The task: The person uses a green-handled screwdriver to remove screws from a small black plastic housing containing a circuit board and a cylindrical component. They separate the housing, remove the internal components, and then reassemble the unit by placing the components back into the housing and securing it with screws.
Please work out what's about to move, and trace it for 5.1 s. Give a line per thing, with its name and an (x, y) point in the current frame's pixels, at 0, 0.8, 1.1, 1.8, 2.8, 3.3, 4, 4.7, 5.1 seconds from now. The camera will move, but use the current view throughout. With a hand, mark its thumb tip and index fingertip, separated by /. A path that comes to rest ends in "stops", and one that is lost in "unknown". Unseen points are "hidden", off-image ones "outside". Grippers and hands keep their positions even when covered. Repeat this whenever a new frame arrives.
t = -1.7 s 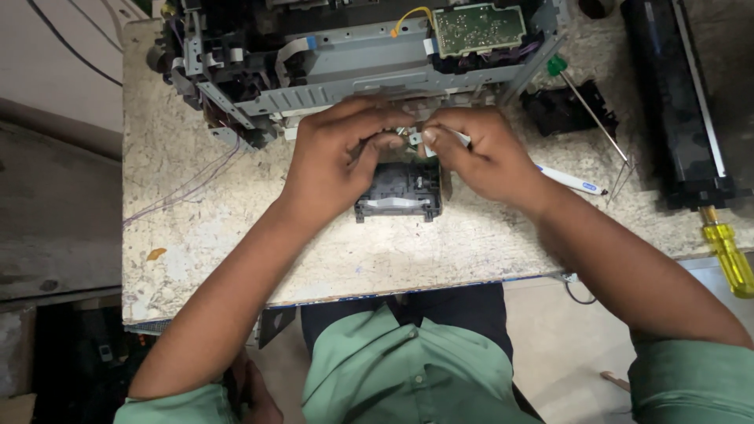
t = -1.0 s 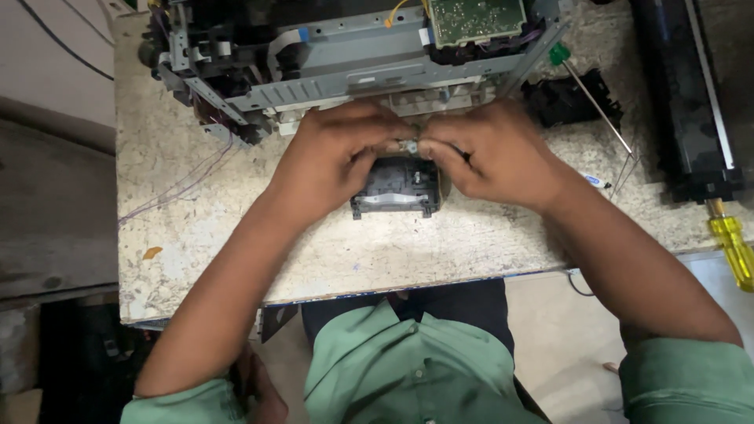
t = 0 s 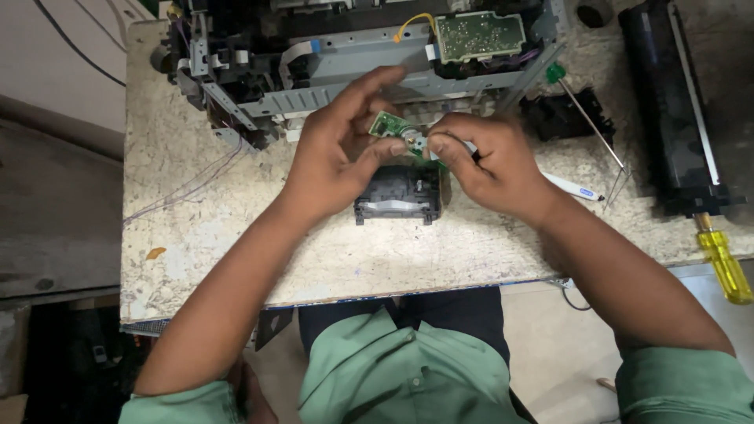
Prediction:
small green circuit board with round metal component: (398, 131) (402, 129) (400, 129) (401, 121) (405, 133) (398, 129) (410, 141) (402, 129) (398, 131)
left hand: (400, 148)/(406, 88) (402, 143)/(410, 111) (395, 141)/(405, 112) (400, 128)/(400, 105) (402, 148)/(409, 122) (400, 142)/(407, 117) (395, 156)/(412, 126) (402, 142)/(416, 118) (403, 137)/(420, 117)

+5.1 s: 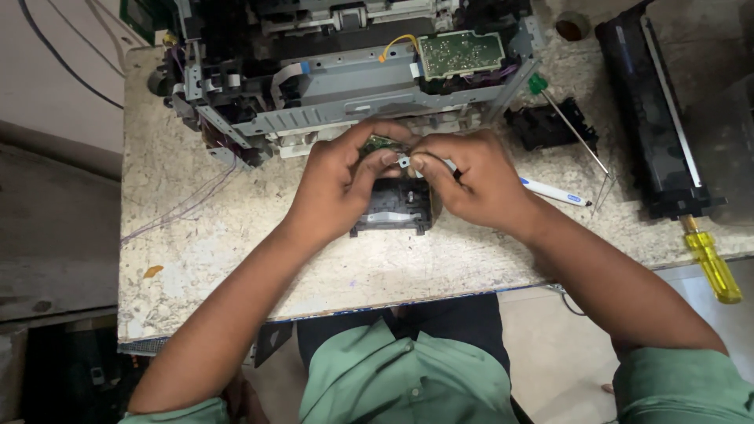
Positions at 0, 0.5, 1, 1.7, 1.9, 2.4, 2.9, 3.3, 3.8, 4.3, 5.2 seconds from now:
left hand: (391, 152)/(407, 133) (390, 150)/(408, 139) (384, 146)/(403, 131) (390, 141)/(403, 125) (391, 140)/(404, 128) (391, 146)/(403, 132) (392, 152)/(408, 139) (392, 141)/(404, 133) (393, 145)/(405, 131) (389, 152)/(409, 136) (382, 126)/(401, 115)
right hand: (418, 161)/(413, 163) (425, 172)/(420, 165) (412, 156)/(412, 173) (418, 156)/(414, 159) (417, 157)/(416, 162) (416, 162)/(414, 161) (416, 160)/(424, 178) (414, 156)/(416, 171) (415, 156)/(417, 170) (422, 159)/(423, 174) (424, 152)/(419, 159)

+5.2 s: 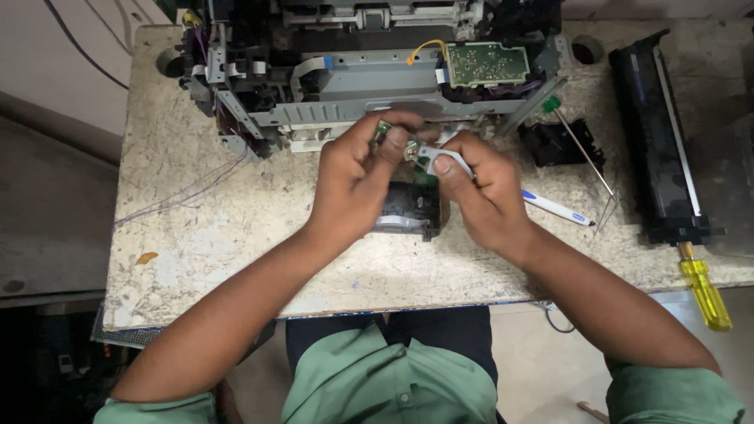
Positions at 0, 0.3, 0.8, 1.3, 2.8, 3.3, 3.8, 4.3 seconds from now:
flat grey metal bracket: (449, 158) (447, 159) (442, 166) (441, 173) (452, 168) (449, 171) (453, 165) (455, 168)
left hand: (405, 133)/(424, 123) (404, 134)/(423, 126) (406, 144)/(425, 136) (413, 145)/(424, 136) (417, 146)/(427, 146) (416, 150)/(424, 145) (410, 140)/(423, 143) (413, 142)/(429, 144)

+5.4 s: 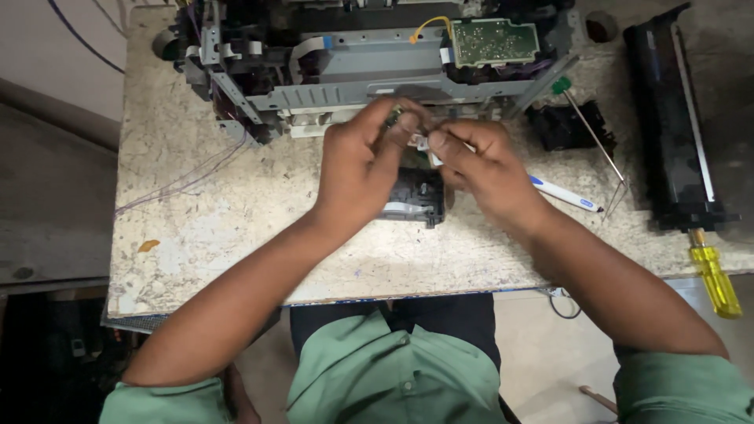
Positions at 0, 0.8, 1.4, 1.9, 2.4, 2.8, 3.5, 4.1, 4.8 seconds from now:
small green circuit board with round metal component: (401, 124) (405, 126) (416, 125) (410, 121) (410, 122) (409, 124) (409, 131) (407, 127) (409, 133)
flat grey metal bracket: (444, 148) (458, 138) (472, 124) (451, 155) (454, 154) (448, 158) stops
left hand: (412, 118)/(421, 115) (402, 111)/(418, 113) (423, 132)/(425, 113) (410, 125)/(417, 111) (414, 126)/(423, 110) (412, 128)/(417, 112) (413, 136)/(412, 114) (412, 133)/(409, 117) (410, 142)/(408, 120)
right hand: (436, 138)/(437, 161) (439, 137)/(434, 131) (452, 125)/(446, 122) (451, 136)/(432, 140) (448, 132)/(425, 129) (444, 136)/(434, 154) (437, 140)/(434, 160) (435, 141)/(439, 165) (435, 145)/(428, 158)

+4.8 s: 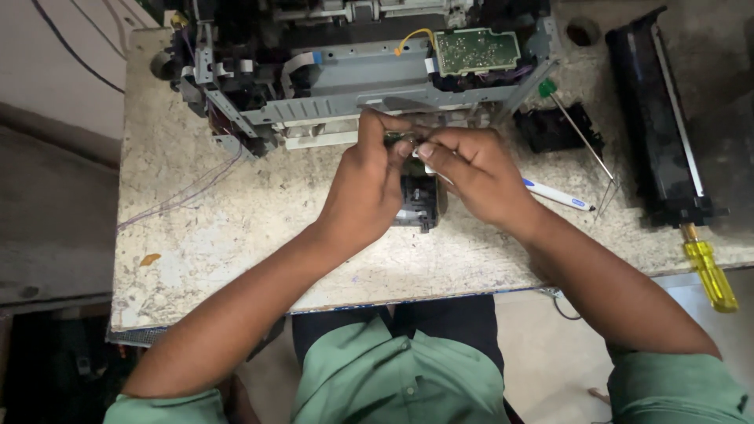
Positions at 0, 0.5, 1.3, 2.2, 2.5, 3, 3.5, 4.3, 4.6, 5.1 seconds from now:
small green circuit board with round metal component: (399, 140) (396, 141) (393, 139) (393, 146) (392, 146) (393, 143) (404, 144) (410, 163) (415, 175) (413, 192)
flat grey metal bracket: (434, 164) (417, 161) (441, 164) (410, 167) (408, 170) (417, 167) (438, 163) (437, 176) (447, 176) (447, 184)
left hand: (401, 150)/(398, 128) (405, 146)/(398, 133) (405, 137)/(402, 133) (392, 152)/(391, 139) (399, 147)/(394, 139) (406, 142)/(399, 137) (405, 165)/(406, 120) (404, 183)/(408, 143) (413, 198)/(428, 134) (410, 212)/(437, 142)
right hand: (425, 151)/(419, 164) (422, 165)/(434, 171) (427, 156)/(432, 176) (421, 178)/(426, 174) (432, 182)/(432, 175) (422, 169)/(436, 174) (428, 154)/(432, 174) (423, 170)/(427, 191) (425, 186)/(426, 197) (423, 197)/(423, 198)

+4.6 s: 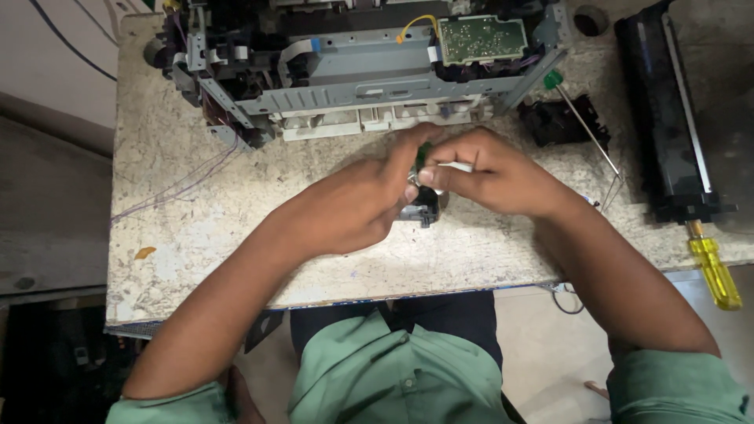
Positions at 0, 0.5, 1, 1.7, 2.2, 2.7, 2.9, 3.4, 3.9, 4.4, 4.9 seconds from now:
small green circuit board with round metal component: (416, 168) (414, 185) (410, 167) (409, 158) (404, 177) (408, 176) (409, 175) (407, 166) (397, 158) (404, 166) (407, 172)
flat grey metal bracket: (449, 170) (449, 178) (450, 170) (440, 170) (441, 177) (411, 184) (413, 186) (431, 187) (462, 168) (488, 149) hidden
left hand: (413, 191)/(430, 125) (410, 206)/(439, 134) (416, 187)/(429, 110) (384, 190)/(428, 98) (371, 206)/(430, 126) (367, 208)/(429, 131) (371, 202)/(434, 132) (398, 190)/(436, 113) (400, 178)/(423, 106) (408, 197)/(427, 111) (413, 200)/(427, 108)
right hand: (425, 180)/(427, 191) (424, 191)/(423, 192) (425, 179)/(436, 192) (418, 165)/(420, 186) (414, 179)/(423, 189) (423, 194)/(436, 186) (431, 197)/(437, 191) (435, 194)/(447, 195) (443, 176)/(456, 170) (460, 160)/(477, 140) (425, 197)/(418, 165)

